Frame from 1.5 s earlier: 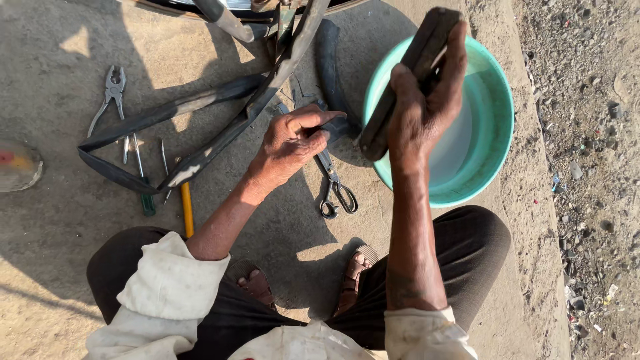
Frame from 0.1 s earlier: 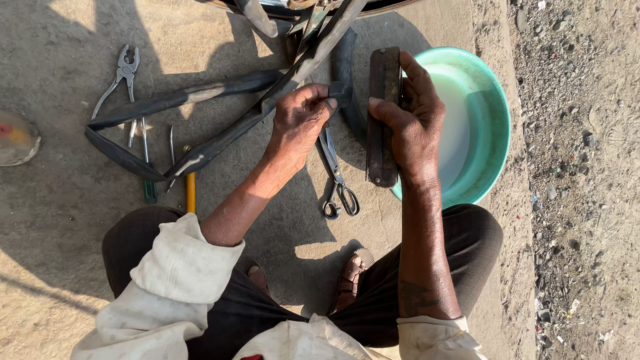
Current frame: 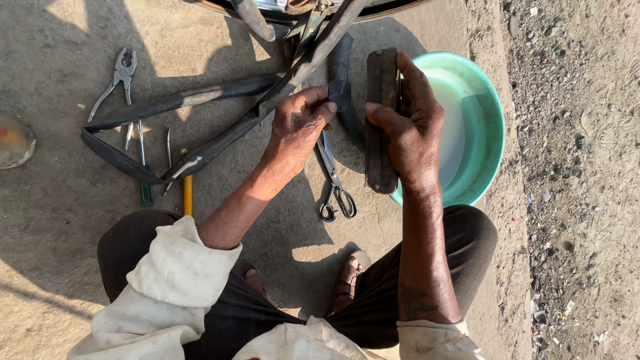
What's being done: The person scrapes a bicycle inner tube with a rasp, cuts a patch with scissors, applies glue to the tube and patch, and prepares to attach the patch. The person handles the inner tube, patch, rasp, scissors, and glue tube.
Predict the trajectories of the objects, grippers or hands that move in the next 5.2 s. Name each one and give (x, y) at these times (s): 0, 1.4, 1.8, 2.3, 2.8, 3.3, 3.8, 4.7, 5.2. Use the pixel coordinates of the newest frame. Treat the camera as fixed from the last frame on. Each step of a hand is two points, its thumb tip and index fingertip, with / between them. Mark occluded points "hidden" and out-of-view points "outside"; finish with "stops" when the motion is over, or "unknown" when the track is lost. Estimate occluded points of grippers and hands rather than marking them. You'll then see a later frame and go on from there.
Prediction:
dark flat rasp: (381, 120) (372, 125) (371, 90) (422, 84) (397, 59) (361, 128) (413, 86) (400, 121) (364, 123)
small rounded rubber patch: (339, 94) (350, 110) (347, 108) (358, 108) (348, 112) (350, 111) (352, 111) (346, 104) (343, 118)
left hand: (334, 110)/(337, 101) (343, 121)/(349, 120) (348, 123)/(352, 121) (344, 124)/(351, 118) (348, 123)/(347, 127) (342, 122)/(341, 128) (344, 123)/(339, 131) (340, 118)/(341, 121) (344, 129)/(345, 132)
right hand: (375, 119)/(400, 71) (383, 82)/(431, 23) (380, 82)/(412, 26) (372, 85)/(405, 28) (373, 86)/(407, 33) (372, 93)/(400, 43) (390, 81)/(430, 34) (393, 115)/(417, 77) (374, 94)/(405, 50)

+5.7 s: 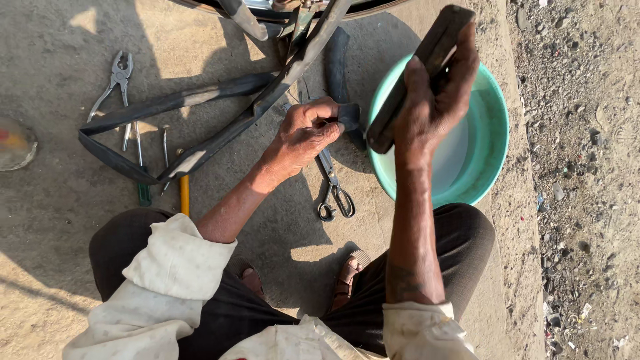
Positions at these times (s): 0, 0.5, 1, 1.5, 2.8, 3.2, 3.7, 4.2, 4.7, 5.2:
dark flat rasp: (418, 78) (373, 67) (348, 121) (339, 83) (403, 97) (355, 122) (417, 80) (359, 90) (398, 101) (378, 57)
small rounded rubber patch: (347, 117) (343, 124) (331, 91) (329, 115) (352, 112) (353, 113) (353, 115) (334, 122) (350, 121) (338, 116)
left hand: (341, 128)/(344, 129) (348, 131)/(357, 119) (328, 105)/(334, 87) (322, 122)/(326, 118) (335, 127)/(345, 117) (338, 128)/(349, 115) (337, 125)/(342, 115) (335, 131)/(345, 118) (335, 130)/(346, 118) (334, 131)/(344, 113)
right hand: (388, 68)/(428, 16) (375, 70)/(389, 18) (349, 113)/(347, 104) (352, 109)/(347, 103) (382, 81)/(421, 33) (370, 83)/(408, 27) (402, 73)/(442, 37) (358, 88)/(385, 38) (382, 75)/(407, 26) (378, 60)/(404, 9)

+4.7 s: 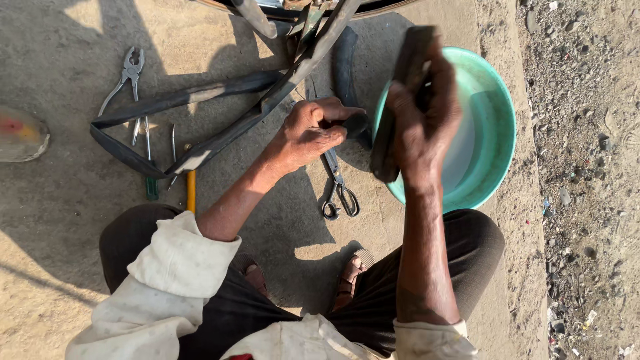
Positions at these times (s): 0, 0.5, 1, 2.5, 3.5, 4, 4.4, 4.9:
dark flat rasp: (402, 104) (386, 60) (399, 106) (392, 109) (348, 81) (357, 88) (283, 176) (247, 190)
small rounded rubber patch: (354, 124) (342, 119) (348, 124) (346, 117) (325, 105) (313, 82) (304, 63) (296, 42)
left hand: (339, 133)/(349, 121) (338, 134)/(347, 116) (333, 129)/(344, 121) (332, 123)/(335, 127) (322, 109)/(327, 108) (315, 111)/(303, 110) (294, 83)/(303, 67) (292, 42)/(270, 65)
right hand: (386, 78)/(412, 29) (382, 63)/(408, 12) (375, 83)/(400, 25) (405, 67)/(454, 28) (369, 49)/(373, 47) (337, 86)/(350, 42) (272, 175)/(264, 152) (338, 98)/(353, 95)

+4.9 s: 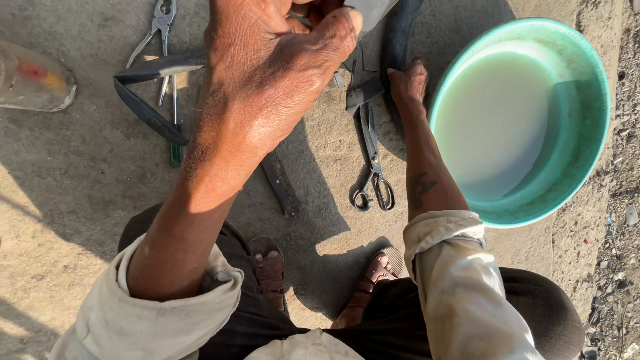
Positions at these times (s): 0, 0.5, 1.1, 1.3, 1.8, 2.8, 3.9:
small rounded rubber patch: (370, 10) (337, 59) (319, 85) (313, 72) (314, 68) hidden (314, 135)
short curved piece of rubber tube: (397, 55) (347, 121) (316, 120) (326, 122) (345, 115) (337, 112) (326, 124)
black-handled metal scissors: (372, 155) (372, 155) (372, 155) (372, 155) (372, 155) (401, 179) (392, 186)
left hand: (365, 10)/(326, 37) (253, 46)/(256, 39) (304, 90)/(303, 83) (307, 71)/(304, 68) (306, 71)/(303, 71) (328, 138)/(332, 130) (304, 136)/(301, 133)
right hand: (387, 71)/(406, 70) (367, 117)/(364, 102) (335, 59)/(325, 55) (361, 83)/(350, 71) (367, 114)/(350, 94) (398, 177)/(408, 181) (315, 189)/(303, 168)

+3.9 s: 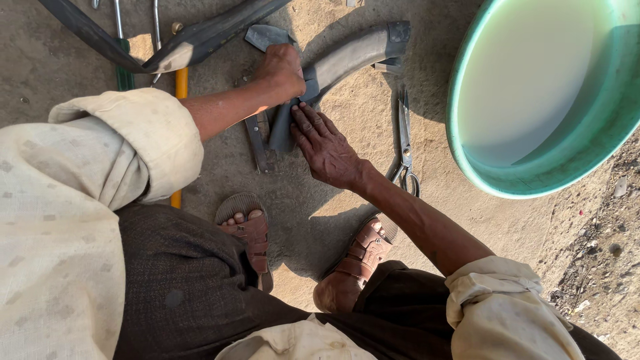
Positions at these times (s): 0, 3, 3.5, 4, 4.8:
long bicycle inner tube: (155, 64) (155, 64) (155, 64) (155, 64) (164, 87)
short curved piece of rubber tube: (335, 68) (294, 125) stops
red and yellow glue tube: hidden outside outside (168, 89) (272, 71)
right hand: (309, 150)/(296, 124) outside outside (186, 105)/(169, 71) (279, 75)/(252, 31)

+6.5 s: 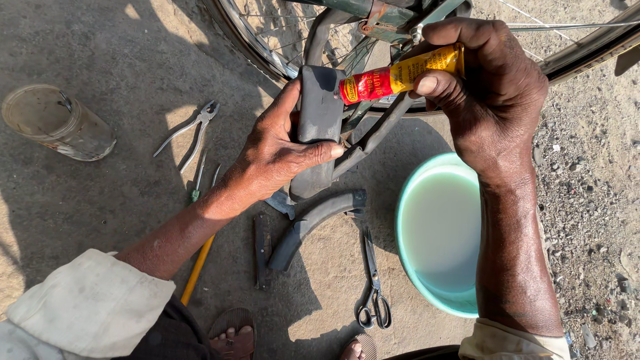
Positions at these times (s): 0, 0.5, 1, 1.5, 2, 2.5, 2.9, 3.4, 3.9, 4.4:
long bicycle inner tube: (318, 135) (317, 136) (313, 136) (305, 134) (289, 135) (294, 145) (301, 146) (301, 147) (301, 147) (306, 148)
red and yellow glue tube: (398, 77) (395, 65) (385, 74) (379, 117) (398, 155) (343, 188) (356, 204) (346, 214) (353, 206) (354, 202)
left hand: (339, 153)/(326, 82) (338, 154)/(325, 85) (340, 153)/(324, 85) (333, 151)/(319, 84) (307, 146)/(309, 88) (306, 163)/(311, 100) (311, 167)/(318, 107) (311, 168)/(320, 111) (307, 164)/(314, 93) (310, 163)/(318, 94)
right hand: (422, 81)/(436, 41) (408, 66)/(426, 29) (401, 77)/(414, 49) (392, 100)/(391, 74) (349, 141)/(365, 138) (328, 196)/(339, 174) (331, 193)/(343, 180) (324, 193)/(339, 184) (317, 184)/(331, 180) (324, 187)/(330, 178)

